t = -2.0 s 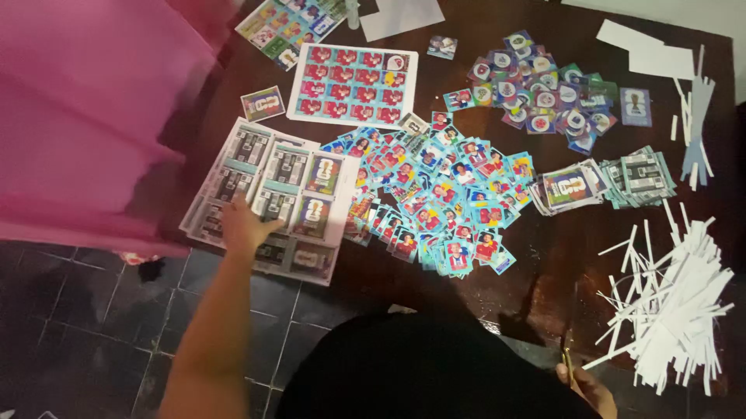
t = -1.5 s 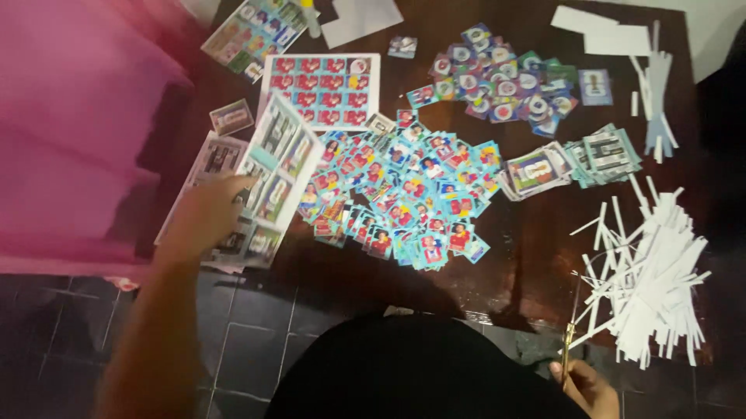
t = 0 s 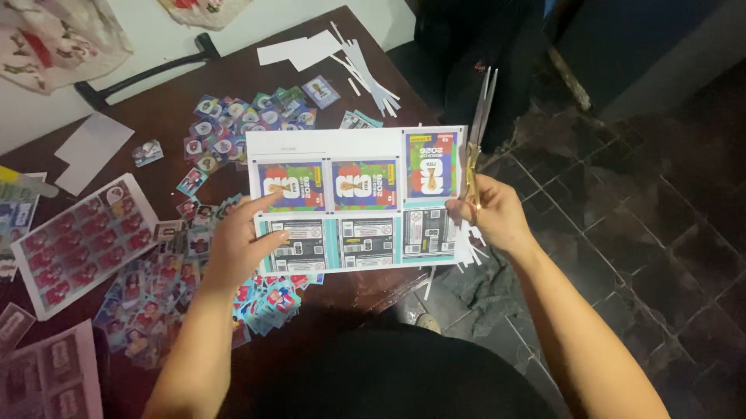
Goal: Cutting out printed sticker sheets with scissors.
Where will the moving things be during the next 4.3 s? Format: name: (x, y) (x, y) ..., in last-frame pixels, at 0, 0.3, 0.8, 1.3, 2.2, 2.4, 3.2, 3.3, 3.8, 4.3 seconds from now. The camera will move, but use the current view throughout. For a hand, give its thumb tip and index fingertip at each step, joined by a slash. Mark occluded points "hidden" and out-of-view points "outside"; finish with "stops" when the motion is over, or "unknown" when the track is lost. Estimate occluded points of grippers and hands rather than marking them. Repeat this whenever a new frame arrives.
gold-handled scissors: (473, 154) (475, 156) (435, 291) (415, 265) (421, 261) (422, 262) (411, 261) stops
printed sheet of World Cup sticker wrappers: (356, 200) (358, 199) (313, 153) (325, 155) (319, 147) (320, 145) (332, 186) (330, 187) (328, 188) (335, 207)
left hand: (283, 235)/(279, 196) (293, 229)/(290, 192) (258, 205)/(239, 166) (258, 215)/(224, 178) (260, 216)/(225, 180) (258, 216)/(224, 179) (263, 240)/(241, 200) (264, 241)/(242, 202) (260, 241)/(240, 202) (264, 251)/(245, 213)
right hand: (449, 204)/(448, 192) (454, 204)/(455, 197) (444, 332)/(447, 328) (417, 315)/(417, 310) (418, 313)/(426, 313) (418, 309)/(427, 315) (415, 303)/(412, 302) (410, 302)/(411, 300) (404, 299)/(414, 304) (404, 299)/(402, 294)

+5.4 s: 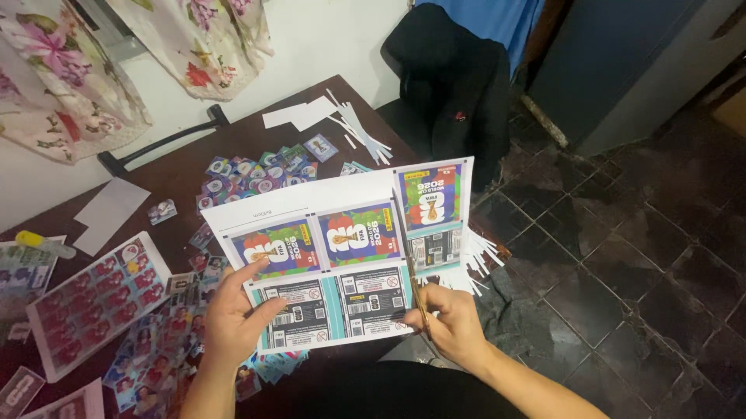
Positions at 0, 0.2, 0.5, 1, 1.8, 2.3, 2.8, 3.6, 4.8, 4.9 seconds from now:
gold-handled scissors: (411, 275) (410, 274) (411, 275) (384, 288) (381, 266) (385, 239) (428, 225) (437, 284) stops
printed sheet of World Cup sticker wrappers: (343, 258) (342, 261) (328, 284) (328, 297) (292, 297) (308, 261) (326, 220) (329, 177) (339, 177) (340, 177)
cut strip with one wrapper front and back: hidden hidden (438, 236) (402, 268) (390, 302) stops
left hand: (281, 301)/(269, 264) (279, 303)/(267, 265) (282, 315)/(274, 278) (294, 323)/(292, 289) (258, 309)/(265, 276) unknown
right hand: (405, 314)/(414, 315) (404, 316)/(413, 316) (406, 313)/(410, 311) (380, 299)/(379, 312) (380, 289)/(392, 270) (378, 262)/(380, 245) (410, 238)/(417, 230) (439, 325)/(443, 324) (432, 328)/(436, 329) (431, 327)/(437, 329)

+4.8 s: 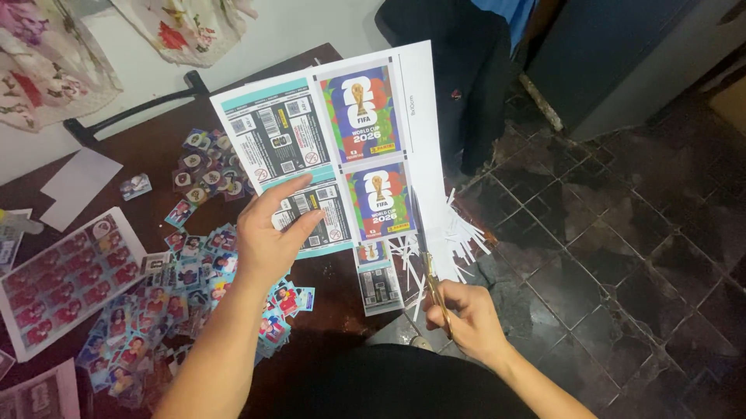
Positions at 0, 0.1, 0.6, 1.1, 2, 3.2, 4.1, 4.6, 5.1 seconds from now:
gold-handled scissors: (430, 268) (430, 268) (430, 269) (428, 263) (430, 269) (430, 258) (432, 251) (427, 251) (421, 257)
printed sheet of World Cup sticker wrappers: (332, 154) (333, 153) (334, 157) (345, 179) (348, 190) (354, 219) (362, 236) (366, 240) (374, 250)
left hand: (320, 213)/(305, 179) (320, 213)/(304, 178) (320, 216)/(305, 182) (327, 231)/(317, 197) (330, 242)/(321, 209) (336, 261)/(330, 228) (343, 275)/(338, 241) (347, 272)/(344, 241) (360, 275)/(360, 251)
right hand: (426, 312)/(429, 312) (425, 311)/(430, 313) (430, 316)/(435, 317) (434, 300)/(430, 304) (423, 298)/(428, 304) (423, 283)/(416, 281) (426, 278)/(426, 282) (421, 270)/(419, 275) (415, 262)/(416, 278)

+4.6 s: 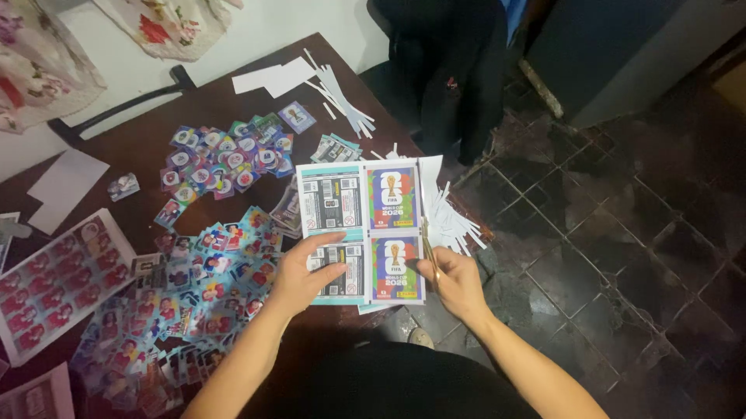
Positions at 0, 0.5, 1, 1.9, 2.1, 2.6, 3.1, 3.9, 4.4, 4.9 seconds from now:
gold-handled scissors: (425, 244) (420, 250) (421, 274) (384, 261) (384, 262) (388, 265) (394, 266) (394, 258) (396, 258) (398, 263)
printed sheet of World Cup sticker wrappers: (362, 234) (373, 243) (314, 151) (341, 144) (342, 145) (346, 145) (348, 144) (357, 148) (370, 171) (369, 176)
left hand: (344, 267)/(341, 235) (358, 268)/(358, 245) (312, 197)/(300, 165) (332, 207)/(315, 161) (332, 207)/(315, 161) (333, 208)/(319, 163) (337, 209)/(323, 163) (342, 212)/(329, 167) (352, 232)/(341, 188) (354, 236)/(343, 193)
right hand: (419, 263)/(418, 269) (414, 254)/(416, 270) (425, 305)/(428, 303) (390, 312)/(391, 303) (390, 313)/(391, 304) (394, 318)/(395, 307) (392, 307)/(396, 306) (398, 305)/(401, 304) (393, 296)/(401, 293) (389, 298)/(400, 297)

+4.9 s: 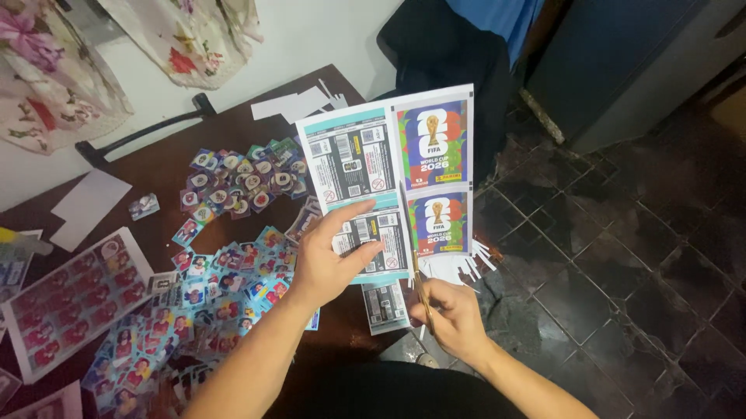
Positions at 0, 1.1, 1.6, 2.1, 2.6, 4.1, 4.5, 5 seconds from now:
gold-handled scissors: (417, 275) (410, 277) (408, 283) (396, 286) (384, 290) (371, 277) (362, 282) (354, 277)
printed sheet of World Cup sticker wrappers: (394, 189) (393, 238) (386, 240) (349, 260) (334, 287) (300, 238) (249, 180) (247, 185)
cut strip with two colourful wrapper fronts: hidden hidden hidden (398, 220) (385, 238) (349, 286) stops
left hand: (378, 246)/(369, 204) (362, 254)/(359, 212) (355, 260)/(351, 218) (342, 272)/(334, 229) (332, 292)/(326, 249) (316, 274)/(302, 250) (283, 235)/(257, 201) (285, 240)/(259, 206)
right hand: (409, 309)/(419, 309) (409, 310)/(410, 304) (399, 313)/(406, 307) (389, 319)/(399, 313) (377, 314)/(384, 313) (366, 292)/(369, 303) (370, 318)/(381, 315) (366, 320)/(376, 316)

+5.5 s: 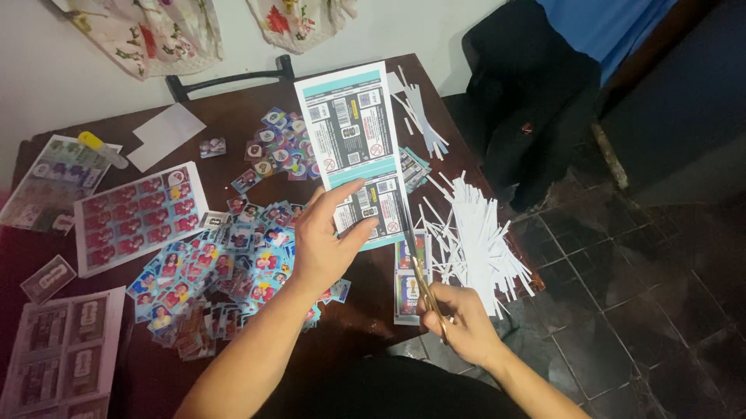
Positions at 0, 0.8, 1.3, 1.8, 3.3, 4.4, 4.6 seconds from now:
gold-handled scissors: (418, 275) (447, 280) (453, 283) (456, 279) (474, 290) (485, 287) (487, 288)
printed sheet of World Cup sticker wrappers: (353, 161) (395, 156) (413, 182) (420, 191) (441, 241) (459, 266) (460, 266)
left hand: (372, 222)/(360, 183) (406, 220)/(400, 179) (417, 240)/(413, 198) (422, 250)/(419, 208) (426, 251)/(431, 215) (443, 273)/(452, 239) (443, 272)/(453, 239)
right hand: (425, 316)/(427, 316) (439, 321)/(450, 326) (456, 324)/(450, 323) (454, 317)/(451, 320) (468, 318)/(469, 325) (478, 309)/(475, 316) (475, 305)/(471, 310)

